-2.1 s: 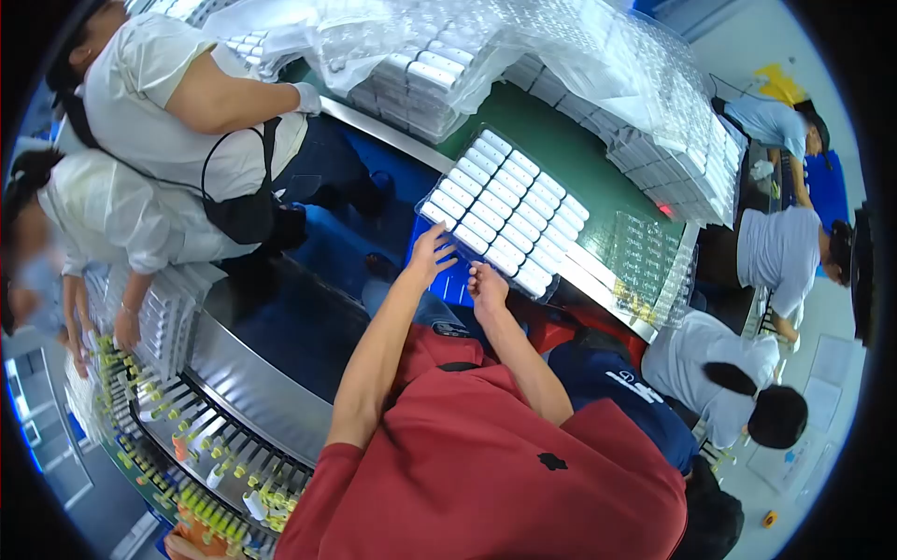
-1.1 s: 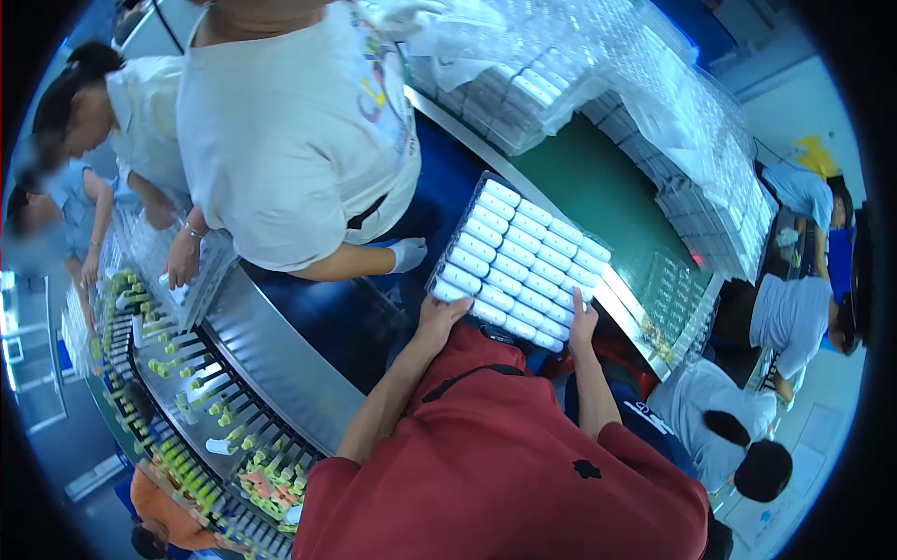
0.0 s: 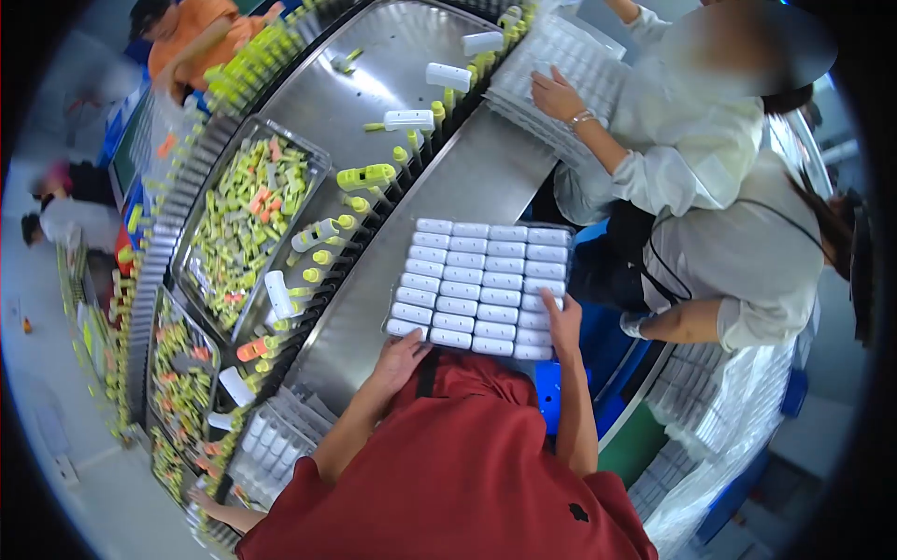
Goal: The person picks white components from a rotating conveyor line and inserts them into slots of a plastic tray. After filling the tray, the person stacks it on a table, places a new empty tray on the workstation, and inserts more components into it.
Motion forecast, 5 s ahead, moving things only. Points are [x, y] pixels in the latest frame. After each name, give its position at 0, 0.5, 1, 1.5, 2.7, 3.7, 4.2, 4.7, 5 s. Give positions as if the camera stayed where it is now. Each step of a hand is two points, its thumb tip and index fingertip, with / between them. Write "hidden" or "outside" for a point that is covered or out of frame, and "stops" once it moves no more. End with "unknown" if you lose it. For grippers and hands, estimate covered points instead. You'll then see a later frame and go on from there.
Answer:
clear plastic slotted tray: [481, 287] [461, 270] [460, 261] [463, 268] [446, 281] stops
white plastic component: [547, 237] [491, 199] [484, 189] [461, 133] hidden hidden hidden hidden hidden
white plastic component: [435, 227] [389, 242] [388, 240] [387, 260] [279, 288] hidden hidden hidden hidden
white plastic component: [547, 253] [494, 211] [490, 206] [484, 200] [469, 217] [382, 118] [355, 190] hidden hidden
white plastic component: [430, 241] [393, 255] hidden hidden [376, 292] [389, 281] [391, 282] [435, 149] [430, 105]
white plastic component: [545, 270] [502, 225] [494, 223] [486, 220] [486, 220] [486, 220] [486, 220] [478, 234] [473, 242]
white plastic component: [507, 234] [458, 214] [452, 209] [433, 226] stops
white plastic component: [506, 249] [464, 227] [459, 223] [441, 237] stops
white plastic component: [469, 230] [426, 230] [417, 231] [403, 246] stops
white plastic component: hidden [397, 267] hidden hidden [369, 318] stops
white plastic component: hidden [511, 240] [500, 240] [488, 241] stops
white plastic component: hidden [431, 242] [425, 244] [411, 259] stops
white plastic component: hidden [471, 241] [466, 237] [451, 249] stops
left hand: [416, 333]/[417, 322] [404, 349]/[401, 342] [419, 261]/[394, 239] [403, 263]/[387, 256] [287, 282]/[268, 285] [397, 276]/[383, 271] [390, 277]/[376, 277] [440, 154]/[419, 139] [438, 112]/[418, 106]
right hand: [542, 291]/[543, 293] [511, 245]/[524, 244] [487, 204]/[478, 188] [470, 127]/[468, 126] [466, 216]/[463, 205] [380, 125]/[398, 118] [369, 214]/[378, 194] [471, 241]/[477, 216] [471, 250]/[476, 228]

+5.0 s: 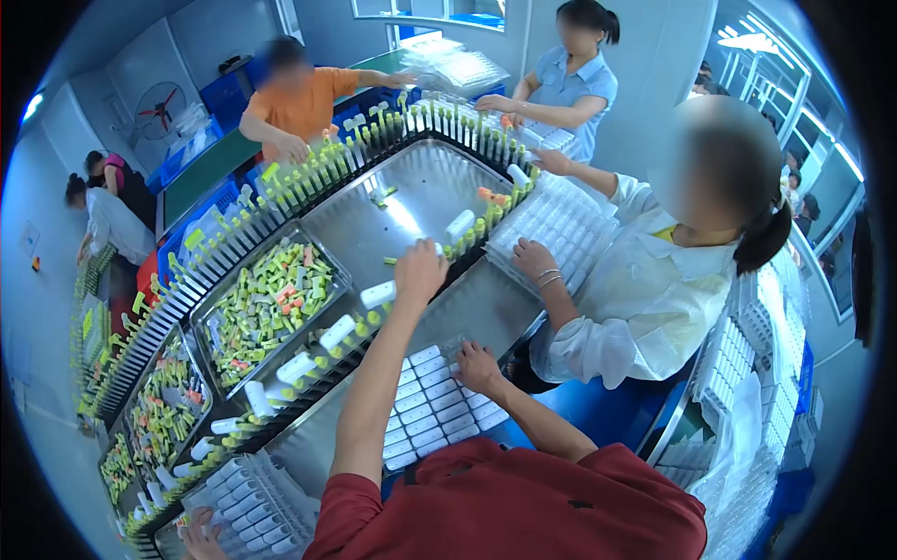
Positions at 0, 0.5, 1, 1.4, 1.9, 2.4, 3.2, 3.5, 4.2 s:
white plastic component: [457, 368] [471, 246] [401, 246] [367, 279] hidden hidden hidden hidden hidden
white plastic component: [425, 354] [425, 354] [425, 354] [425, 354] [420, 356] [452, 257] hidden hidden hidden
white plastic component: [430, 365] [430, 365] [430, 365] [430, 365] [430, 365] [430, 365] [428, 367] [427, 367] [369, 283]
white plastic component: [398, 365] [398, 365] [398, 365] [398, 365] [398, 365] [398, 365] [398, 365] [396, 366] [390, 391]
left hand: [443, 256]/[428, 249] [404, 303]/[388, 284] [631, 526]/[627, 502] [569, 499]/[576, 472] outside outside [429, 374]/[436, 374] [406, 367]/[399, 356] [373, 394]/[383, 385]
right hand: [454, 376]/[462, 358] [468, 249]/[472, 246] [399, 249]/[412, 242] [365, 288]/[377, 279] [413, 363]/[412, 351] [441, 263]/[447, 253] [399, 318]/[408, 312] [419, 370]/[424, 361] [359, 291]/[375, 287]

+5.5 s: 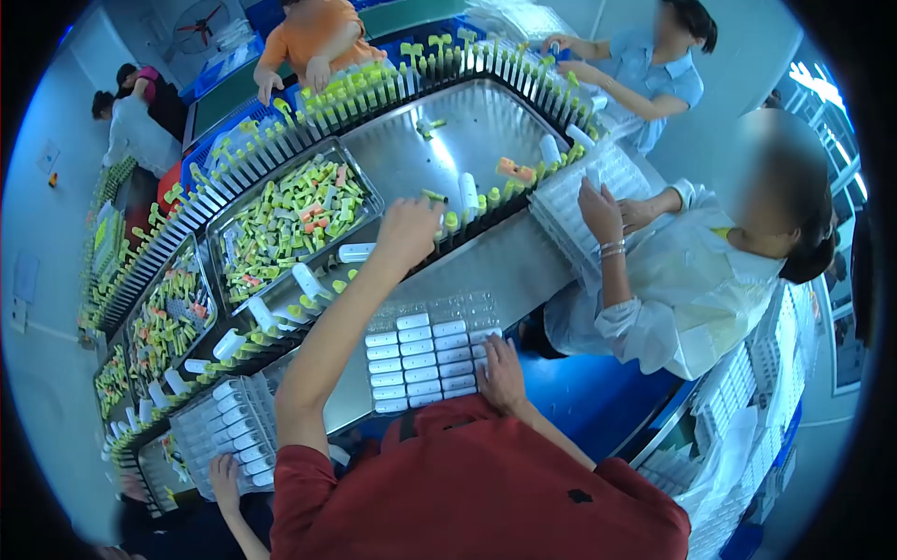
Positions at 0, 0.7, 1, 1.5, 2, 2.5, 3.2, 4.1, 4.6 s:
white plastic component: [381, 339] [377, 343] [375, 345] [366, 338] [294, 290] hidden hidden hidden hidden
white plastic component: [485, 336] [464, 341] [452, 351] [454, 299] [343, 308] [363, 263] hidden hidden hidden
white plastic component: [412, 321] [412, 321] [412, 321] [412, 321] [412, 321] [412, 321] [411, 314] [319, 269] [273, 307]
white plastic component: [448, 328] [448, 328] [448, 328] [448, 328] [448, 328] [448, 328] [439, 326] [415, 210] hidden
left hand: [434, 227]/[435, 211] [379, 311]/[374, 295] [391, 343]/[382, 332] [354, 339]/[346, 338] [297, 296]/[287, 302] [350, 354]/[331, 340] [401, 322]/[393, 314] [311, 293]/[298, 278] [270, 321]/[260, 314]
right hand: [481, 365]/[485, 341] [472, 341]/[474, 328] [470, 344]/[470, 332] [517, 230]/[521, 221] [430, 223]/[437, 205] [387, 253]/[396, 234] [430, 339]/[428, 328] [400, 228]/[415, 219] [429, 325]/[433, 320]

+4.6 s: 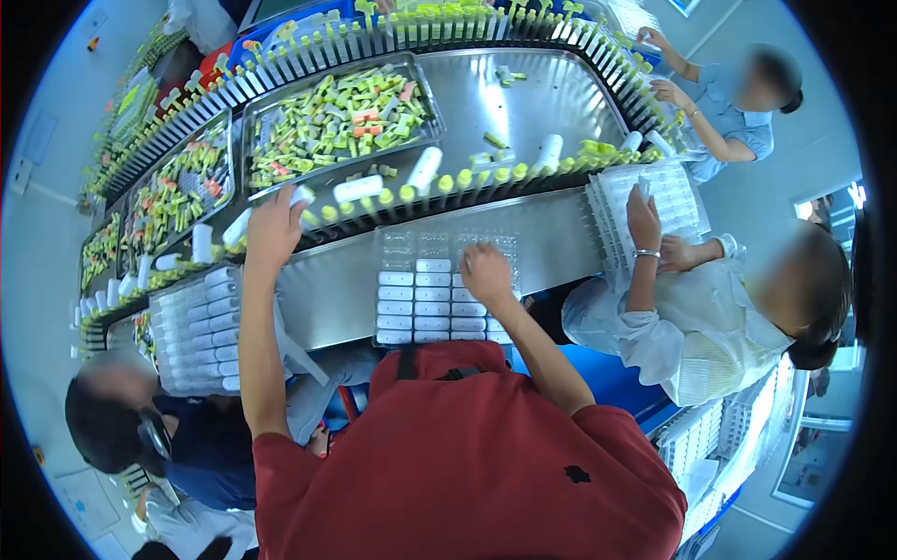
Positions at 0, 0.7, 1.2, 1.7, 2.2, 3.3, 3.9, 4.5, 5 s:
white plastic component: [465, 282] [462, 281] [458, 153] [382, 174] hidden hidden hidden hidden hidden
white plastic component: [397, 279] [399, 279] [394, 273] [253, 206] hidden hidden hidden hidden hidden
white plastic component: [433, 265] [433, 265] [433, 265] [429, 265] [425, 266] [399, 161] hidden hidden hidden
white plastic component: [433, 279] [433, 279] [433, 279] [433, 279] [433, 279] [433, 279] [431, 275] [469, 250] [429, 141]
white plastic component: hidden hidden hidden hidden [398, 302] [398, 302] [398, 302] [412, 302] [376, 267]
left hand: [301, 204]/[291, 195] [398, 298]/[392, 280] [385, 277]/[375, 267] [249, 210]/[236, 214] [300, 280]/[277, 264] [331, 177]/[310, 170] [381, 287]/[372, 270] [411, 306]/[400, 291] [372, 270]/[372, 262]
right hand: [462, 258]/[467, 255] [455, 282]/[463, 270] [440, 151]/[460, 146] [377, 203]/[390, 184] [419, 277]/[423, 263] [392, 175]/[401, 154] [413, 291]/[416, 278] [473, 246]/[477, 245] [428, 149]/[442, 145]

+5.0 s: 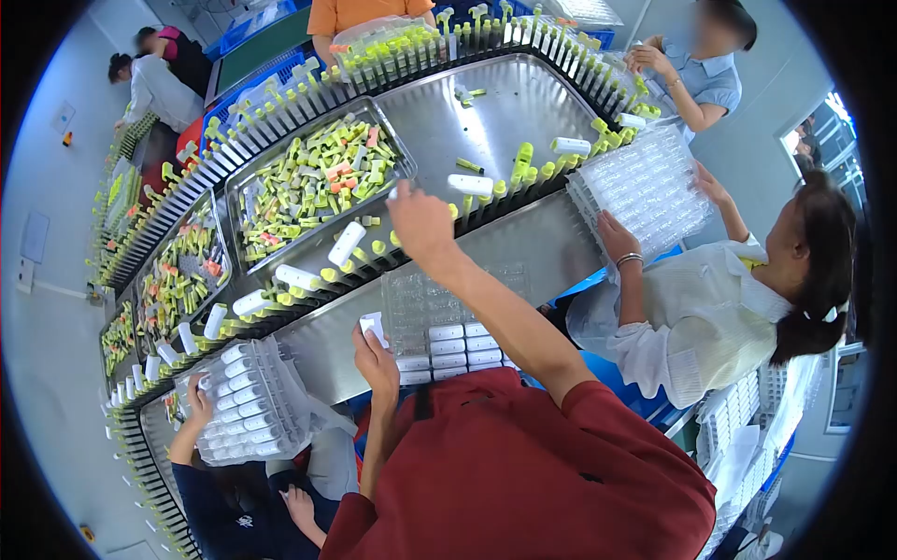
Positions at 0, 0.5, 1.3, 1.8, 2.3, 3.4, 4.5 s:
white plastic component: [371, 328] [450, 185] hidden hidden hidden hidden hidden
white plastic component: [511, 324] [511, 324] [493, 292] [398, 200] hidden hidden hidden
white plastic component: hidden hidden hidden [400, 377] [402, 371] [327, 258] [338, 267]
white plastic component: hidden [503, 363] [503, 363] [503, 363] [496, 360] [327, 255] hidden
left hand: [367, 331]/[367, 322] [459, 189]/[439, 175] [413, 337]/[403, 320] [405, 371]/[396, 363] [410, 377]/[404, 368] [340, 261]/[320, 252] [340, 273]/[329, 255]
right hand: [393, 205]/[406, 197] [433, 322]/[435, 308] [495, 301]/[496, 287] [392, 211]/[410, 207] [487, 326]/[494, 317] [358, 244]/[367, 228] [482, 353]/[478, 335]

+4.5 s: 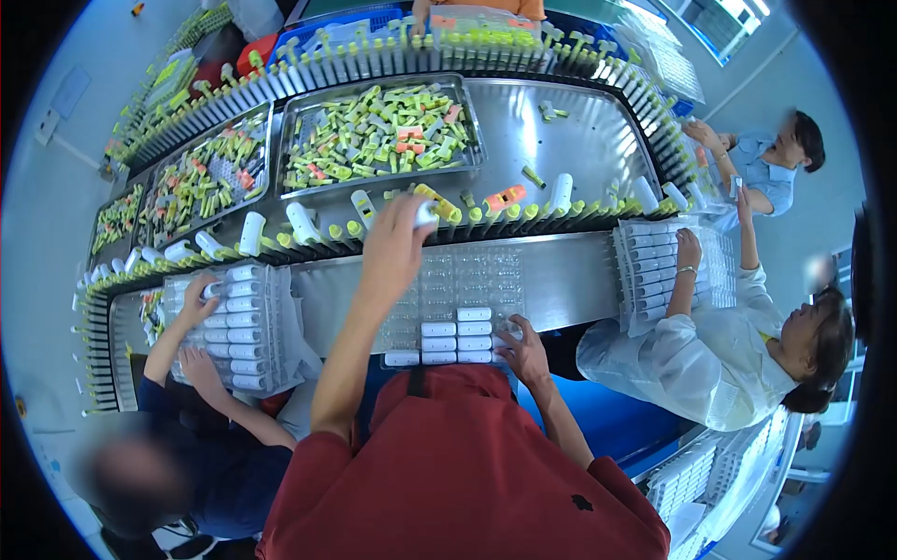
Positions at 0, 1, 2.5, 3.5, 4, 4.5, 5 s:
white plastic component: [505, 340] [346, 213] hidden hidden hidden hidden hidden
white plastic component: hidden hidden hidden hidden [502, 223] [461, 193] hidden
white plastic component: hidden hidden hidden hidden [467, 332] [516, 307] [548, 304]
left hand: [424, 219]/[423, 197] [414, 360]/[411, 349] [296, 184]/[278, 210] [442, 332]/[442, 312] [505, 222]/[504, 227] [468, 200]/[451, 187] [436, 350]/[434, 337]
right hand: [498, 351]/[502, 333] [342, 227]/[358, 211] [546, 280]/[532, 280] [426, 304]/[433, 284] [460, 336]/[466, 325] [525, 300]/[516, 300] [562, 291]/[545, 295]

